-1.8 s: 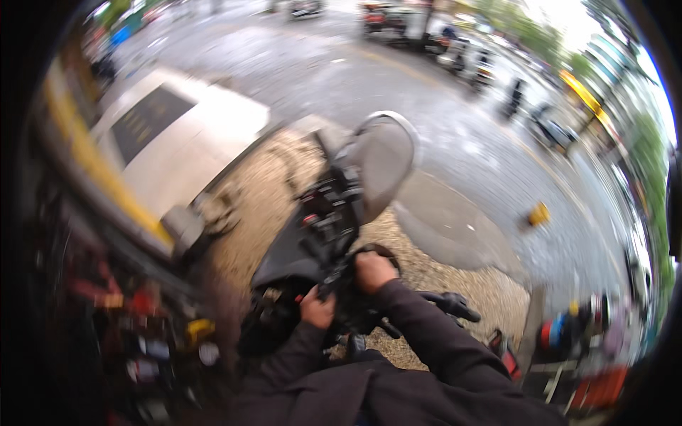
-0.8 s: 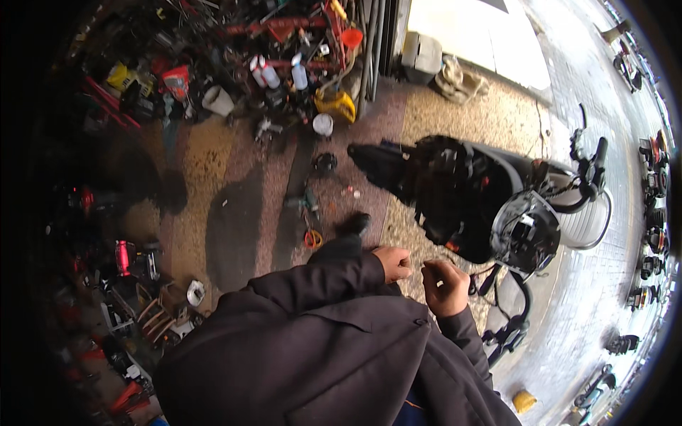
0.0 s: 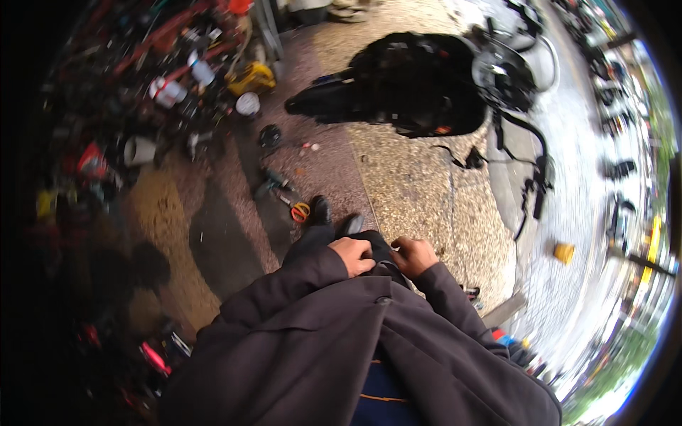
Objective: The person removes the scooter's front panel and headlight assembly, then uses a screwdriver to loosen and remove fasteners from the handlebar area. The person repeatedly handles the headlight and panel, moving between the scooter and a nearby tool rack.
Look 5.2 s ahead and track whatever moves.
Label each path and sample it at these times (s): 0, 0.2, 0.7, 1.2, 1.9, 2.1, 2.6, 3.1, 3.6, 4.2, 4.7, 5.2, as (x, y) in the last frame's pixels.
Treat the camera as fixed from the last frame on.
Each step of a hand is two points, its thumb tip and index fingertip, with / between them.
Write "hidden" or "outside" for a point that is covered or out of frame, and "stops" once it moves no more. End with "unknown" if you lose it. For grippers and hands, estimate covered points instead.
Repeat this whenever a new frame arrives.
dark grey plastic headlight housing: (503, 77) (503, 77) (503, 77) (503, 77) (503, 81) (504, 83) (530, 74) (506, 84) (508, 85) (505, 84) (495, 87) (498, 90)
slim silver socket wrench: hidden hidden hidden hidden (523, 102) (528, 104) (551, 104) (536, 109) (536, 110) (536, 97) (530, 87) (524, 71)
left hand: (373, 263)/(366, 255) (368, 267)/(360, 259) (364, 291)/(358, 284) (312, 265)/(309, 259) (413, 136)/(409, 135) (434, 102)/(430, 102) (470, 59)/(466, 57) (461, 80)/(454, 71) (465, 76)/(461, 66) (466, 80)/(461, 63) (472, 77)/(466, 60) (471, 82)/(466, 70)
right hand: (391, 254)/(395, 247) (395, 265)/(398, 258) (386, 299)/(389, 294) (401, 243)/(405, 240) (518, 109)/(520, 107) (525, 115)/(527, 111) (553, 119)/(554, 113) (542, 114)/(542, 107) (542, 115)/(543, 109) (535, 106)/(536, 92) (533, 94)/(529, 81) (526, 74)/(534, 80)

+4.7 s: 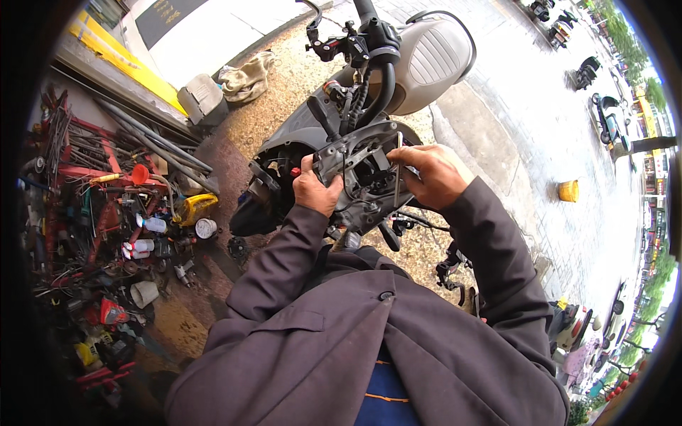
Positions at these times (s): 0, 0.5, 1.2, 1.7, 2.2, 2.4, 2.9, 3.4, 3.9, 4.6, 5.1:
slim silver socket wrench: (399, 165) (385, 143) (410, 104) (414, 127) hidden hidden hidden hidden (392, 124) (367, 117) (375, 108)
right hand: (406, 173)/(393, 159) (389, 147)/(404, 147) (415, 146)/(400, 116) (408, 143)/(417, 137) (392, 138)/(398, 143) (395, 140)/(401, 138) (392, 139)/(395, 139) (401, 155)/(390, 150) (395, 153)/(393, 151) (370, 129)/(387, 148) (378, 126)/(394, 145)

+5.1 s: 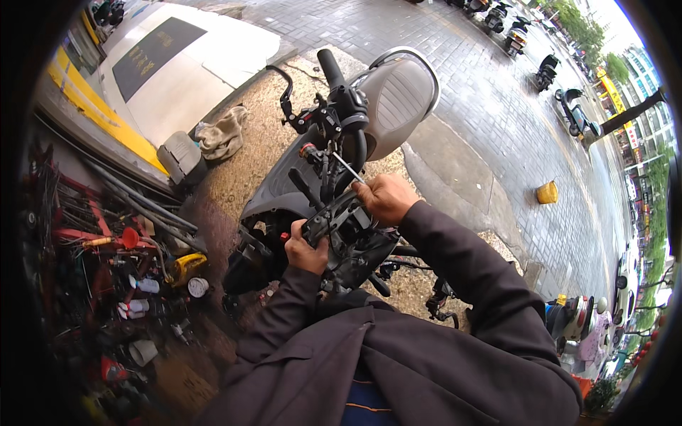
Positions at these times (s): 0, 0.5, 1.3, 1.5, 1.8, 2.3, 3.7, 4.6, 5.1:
slim silver socket wrench: (351, 170) (347, 166) (342, 164) (354, 163) (368, 152) hidden hidden hidden hidden
left hand: (322, 235)/(311, 223) (323, 236)/(313, 223) (326, 236)/(314, 228) (326, 235)/(314, 228) (325, 236)/(314, 228) (327, 233)/(317, 227) (328, 236)/(320, 232) stops
right hand: (355, 187)/(372, 202) (373, 198)/(351, 173) (373, 206)/(380, 205) (376, 206)/(381, 199) (373, 206)/(380, 202) (374, 209)/(379, 198) (377, 202)/(379, 203) (382, 201)/(380, 197) (382, 204)/(380, 199)

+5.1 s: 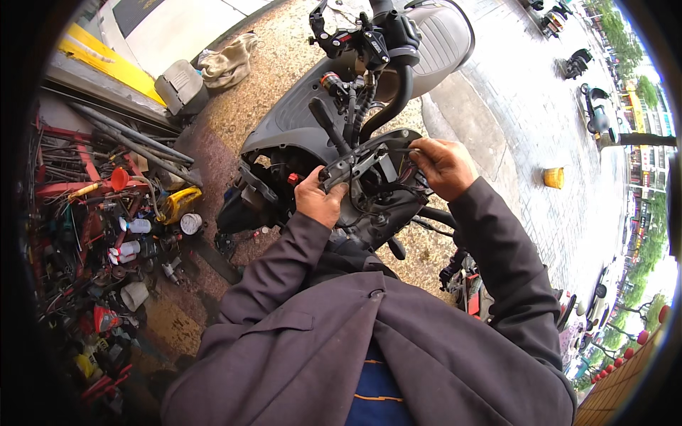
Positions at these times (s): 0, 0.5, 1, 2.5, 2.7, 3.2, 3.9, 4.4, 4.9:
dark grey plastic headlight housing: (376, 185) (381, 188) (382, 188) (398, 188) (399, 186) (387, 189) (385, 185) (379, 183) (380, 182)
slim silver socket wrench: hidden hidden hidden hidden hidden (454, 157) (407, 222) (394, 222) (397, 222)
left hand: (344, 185)/(340, 178) (342, 184)/(340, 176) (342, 184)/(341, 171) (336, 185)/(335, 167) (336, 185)/(335, 168) (337, 184)/(336, 169) (348, 206)/(348, 187) stops
right hand: (415, 157)/(413, 150) (415, 158)/(408, 149) (408, 160)/(405, 151) (401, 155)/(405, 153) (404, 154)/(408, 152) (467, 168)/(464, 163) (418, 234)/(418, 229) (404, 235)/(406, 228) (407, 234)/(410, 229)

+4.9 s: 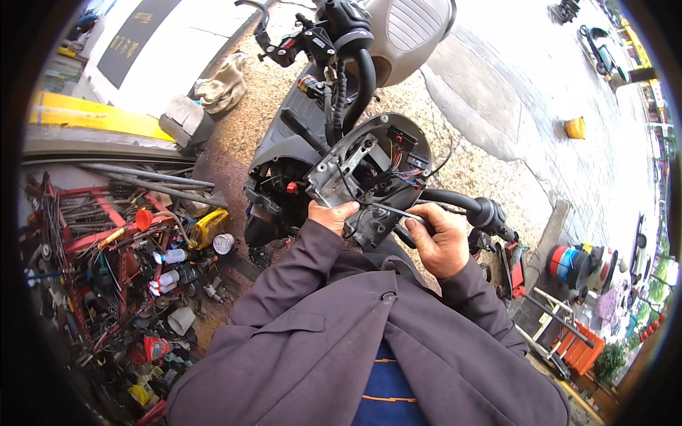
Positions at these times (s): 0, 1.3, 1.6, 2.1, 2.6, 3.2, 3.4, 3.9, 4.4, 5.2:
slim silver socket wrench: (396, 212) (291, 361) (255, 367) (255, 374) (151, 373) (63, 288) (60, 262) (63, 255) (68, 282) hidden
small dark hex key: hidden hidden (282, 372) (258, 347) (238, 323) hidden hidden hidden hidden hidden
left hand: (355, 204)/(349, 186) (278, 359)/(287, 355) (276, 370)/(272, 364) (266, 380)/(271, 376) (161, 379)/(166, 376) (66, 292)/(69, 287) (62, 267)/(65, 265) (64, 256)/(61, 255) (84, 280)/(80, 278) (218, 327)/(221, 324)
right hand: (409, 224)/(411, 218) (304, 366)/(301, 361) (271, 369)/(272, 362) (253, 375)/(259, 369) (238, 321)/(244, 318) (259, 304)/(265, 303) (260, 340)/(266, 338) (262, 364)/(270, 360) (274, 378)/(280, 374) (272, 390)/(278, 387)

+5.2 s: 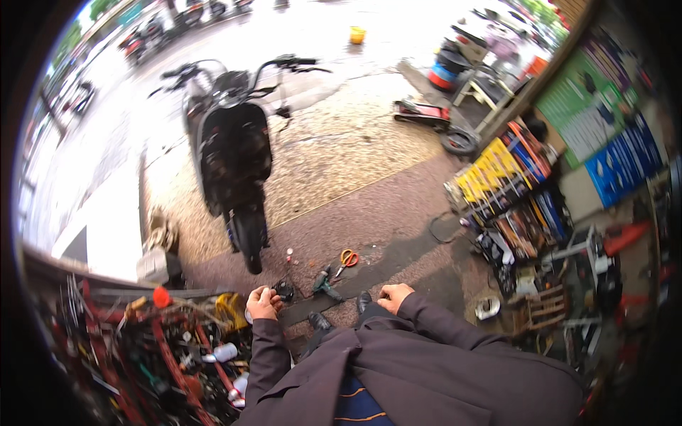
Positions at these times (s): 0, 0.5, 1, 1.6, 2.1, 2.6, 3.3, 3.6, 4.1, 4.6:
dark grey plastic headlight housing: (231, 86) (231, 86) (231, 86) (231, 86) (231, 86) (231, 86) (231, 86) (231, 87) (233, 71) (229, 106)
left hand: (265, 287)/(265, 286) (322, 246)/(322, 245) (364, 219)/(363, 219) (414, 166)/(412, 169) (342, 118)/(341, 121) (248, 127)/(253, 129) (239, 109)/(233, 109) (224, 107)/(209, 115) (256, 76)/(251, 70) (220, 127)/(216, 129)
right hand: (379, 302)/(382, 297) (413, 293)/(416, 292) (437, 239)/(439, 238) (460, 237)/(462, 238) (442, 152)/(444, 154) (397, 122)/(399, 124) (360, 112)/(363, 114) (352, 109)/(355, 111) (350, 109)/(353, 111) (356, 112)/(359, 113)

